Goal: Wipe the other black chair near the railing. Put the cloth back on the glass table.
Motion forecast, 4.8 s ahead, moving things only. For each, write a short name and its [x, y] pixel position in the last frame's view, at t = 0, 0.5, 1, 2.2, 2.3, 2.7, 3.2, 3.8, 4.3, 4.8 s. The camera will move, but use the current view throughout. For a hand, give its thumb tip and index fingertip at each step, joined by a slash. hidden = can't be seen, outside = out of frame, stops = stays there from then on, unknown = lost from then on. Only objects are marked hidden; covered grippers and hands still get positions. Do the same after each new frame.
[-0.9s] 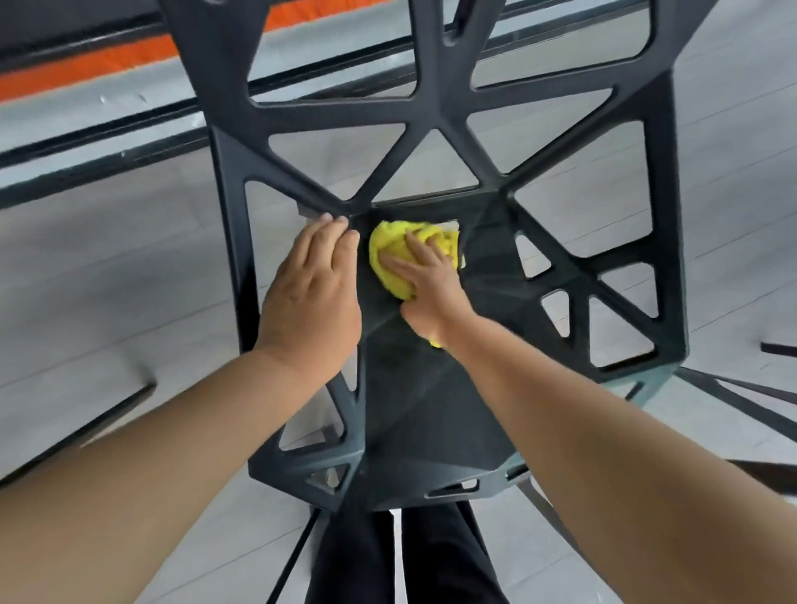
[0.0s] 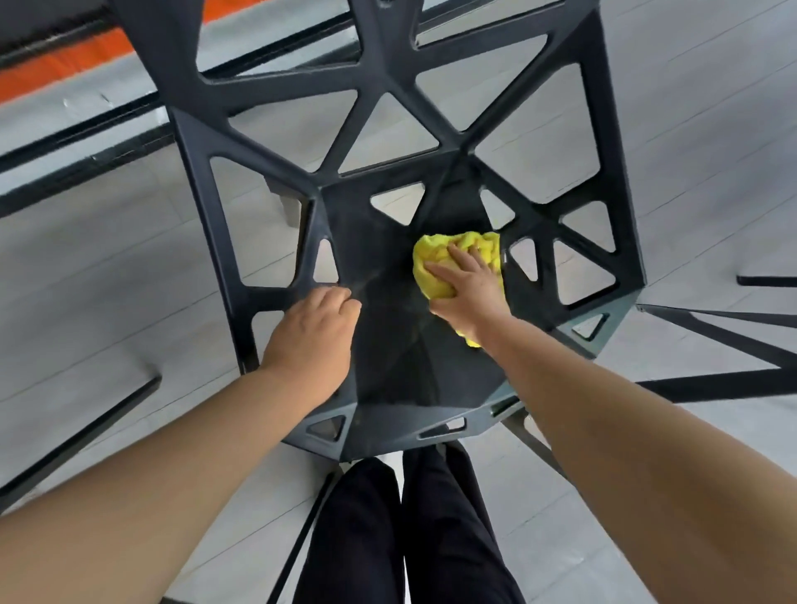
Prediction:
yellow cloth with black trim: [457, 271] [415, 425] [505, 376] [525, 510] [539, 566] outside hidden hidden hidden hidden
left hand: [341, 326]/[360, 291] [353, 338]/[377, 306] [351, 350]/[371, 322] [365, 542]/[368, 505] [396, 593]/[399, 553] outside unknown
right hand: [429, 305]/[423, 261] [413, 471]/[375, 458] [475, 397]/[486, 353] [537, 523]/[547, 457] [548, 571]/[562, 504] outside unknown

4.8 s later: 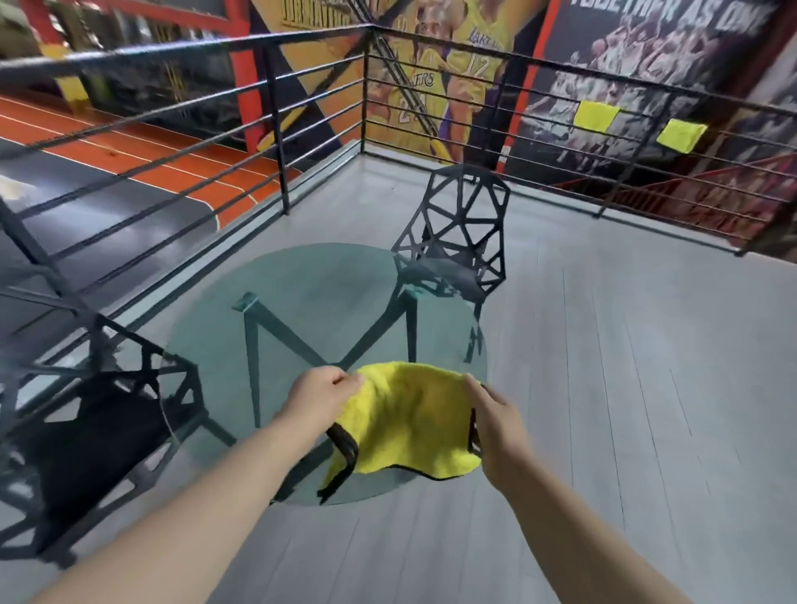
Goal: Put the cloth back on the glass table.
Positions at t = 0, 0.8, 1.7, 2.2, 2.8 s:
yellow cloth with black trim: [405, 421] [516, 333] [463, 340] [468, 340] [467, 346]
left hand: [359, 373]/[346, 399] [506, 314]/[516, 307] [428, 341]/[426, 339] [479, 363]/[475, 348] [493, 387]/[476, 368]
right hand: [461, 372]/[451, 390] [540, 336]/[519, 317] [456, 315]/[452, 313] [474, 324]/[463, 329] [494, 349]/[467, 344]

